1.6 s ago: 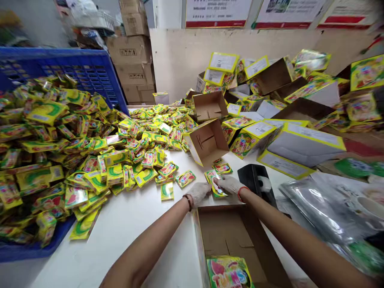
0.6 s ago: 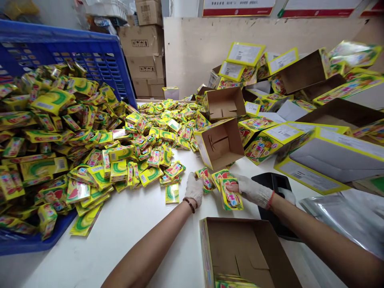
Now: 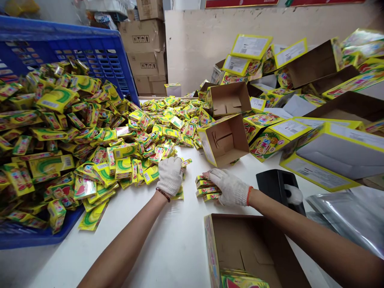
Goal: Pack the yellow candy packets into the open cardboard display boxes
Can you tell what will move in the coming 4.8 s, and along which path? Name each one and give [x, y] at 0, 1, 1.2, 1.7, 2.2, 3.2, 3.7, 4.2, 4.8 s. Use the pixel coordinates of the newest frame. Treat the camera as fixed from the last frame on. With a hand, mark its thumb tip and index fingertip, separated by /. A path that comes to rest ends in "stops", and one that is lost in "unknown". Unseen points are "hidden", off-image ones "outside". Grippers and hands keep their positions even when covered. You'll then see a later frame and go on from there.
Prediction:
stack of yellow candy packets: [207, 189] [249, 222] [254, 265] [234, 267] [240, 261] stops
stack of yellow candy packets: hidden hidden hidden hidden hidden [201, 199] [190, 189] [194, 193] [192, 192]
left hand: [182, 168]/[182, 165] [193, 196]/[190, 182] [203, 232]/[201, 212] [216, 238]/[205, 215] [176, 182]/[176, 175] [190, 184]/[192, 195] [172, 178]/[180, 175] [178, 166]/[182, 163] [190, 146]/[181, 146]
right hand: [215, 199]/[202, 176] [256, 237]/[231, 200] [261, 284]/[244, 252] [216, 237]/[223, 254] [223, 211]/[216, 203] [206, 198]/[202, 198] [186, 191]/[184, 187] [201, 195]/[192, 185] [197, 199]/[188, 182]

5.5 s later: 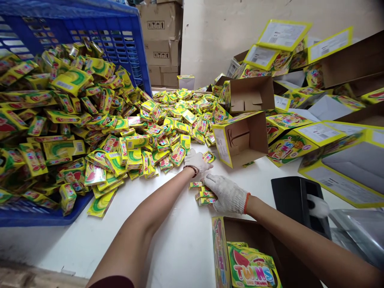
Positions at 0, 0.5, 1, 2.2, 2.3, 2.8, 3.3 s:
open cardboard display box: [261, 254] [261, 254] [261, 254] [261, 254] [261, 254] [275, 285] [261, 286]
stack of yellow candy packets: [205, 193] [218, 181] [219, 179] [252, 241] [251, 241] [252, 241] [230, 236]
left hand: [209, 161]/[203, 158] [205, 165]/[208, 167] [201, 161]/[204, 163] outside/[268, 282] outside/[268, 282] [223, 230]/[213, 207] [210, 220]/[208, 204]
right hand: [207, 200]/[203, 188] [218, 197]/[218, 163] [217, 193]/[216, 168] [246, 243]/[240, 231] [245, 242]/[240, 231] [264, 227]/[245, 223] [236, 229]/[226, 221]

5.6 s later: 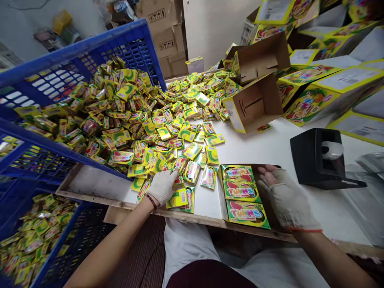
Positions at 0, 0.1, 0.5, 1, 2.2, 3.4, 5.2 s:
stack of yellow candy packets: [178, 198] [178, 198] [188, 205] [194, 230] [214, 208] [282, 203] hidden
left hand: [174, 184]/[178, 173] [172, 186]/[177, 171] [187, 202]/[196, 201] [185, 207]/[188, 220] [215, 199]/[211, 192] [252, 223]/[269, 223] [187, 200]/[182, 184]

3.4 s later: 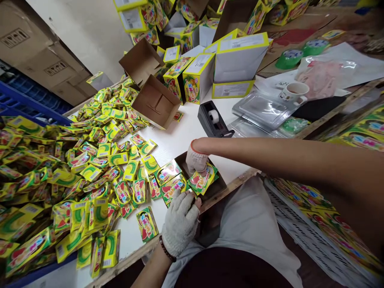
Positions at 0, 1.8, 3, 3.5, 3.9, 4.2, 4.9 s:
stack of yellow candy packets: [202, 178] hidden [205, 190] stops
yellow candy packet: [139, 191] [139, 191] [141, 191] [161, 169] [191, 157] hidden hidden
left hand: [192, 211]/[201, 202] [145, 230]/[132, 218] [147, 196]/[134, 191] [159, 188]/[138, 177] [193, 188]/[178, 173] [193, 188]/[178, 171] [190, 190]/[180, 174]
right hand: [203, 175]/[200, 174] [203, 189]/[196, 186] [191, 180]/[189, 175] [159, 180]/[164, 181] [196, 153]/[186, 151] [187, 167]/[187, 164] [184, 164]/[184, 163]

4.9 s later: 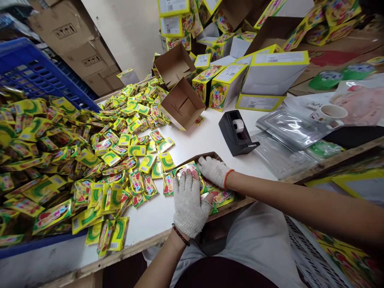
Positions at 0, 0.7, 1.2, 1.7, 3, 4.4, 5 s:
yellow candy packet: [169, 183] [160, 180] [213, 174] hidden hidden hidden hidden
yellow candy packet: hidden hidden [149, 189] [149, 189] [149, 189] [149, 187] [231, 186]
left hand: [207, 192]/[198, 175] [162, 190]/[151, 176] [208, 201]/[198, 182] [176, 195]/[169, 181] [214, 196]/[200, 175] [145, 196]/[139, 185] [162, 190]/[154, 182]
right hand: [202, 166]/[200, 166] [200, 163]/[195, 164] [223, 167]/[216, 168] [214, 179]/[208, 177] [205, 167]/[204, 165] [196, 175]/[196, 182] [234, 179]/[224, 182]

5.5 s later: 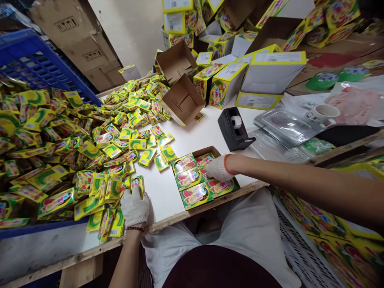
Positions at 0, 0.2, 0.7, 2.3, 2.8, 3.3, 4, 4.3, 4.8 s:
yellow candy packet: [161, 162] [161, 162] [161, 162] [163, 160] [204, 157] [206, 158] hidden hidden hidden
yellow candy packet: [169, 153] [169, 153] [169, 153] [169, 153] [169, 153] [169, 153] [169, 149] [169, 146] [221, 179]
left hand: [143, 191]/[138, 189] [143, 192]/[137, 188] [146, 194]/[140, 186] [151, 162]/[159, 157] [191, 158]/[196, 158] [202, 176]/[194, 161] [171, 155]/[166, 150] [161, 153]/[159, 146] [169, 159]/[162, 147]
right hand: [219, 181]/[215, 182] [222, 186]/[215, 182] [216, 181]/[212, 181] [199, 152]/[197, 152] [215, 148]/[210, 150] [214, 154]/[210, 151] [207, 161]/[204, 159] [204, 145]/[201, 148] [226, 175]/[216, 173]

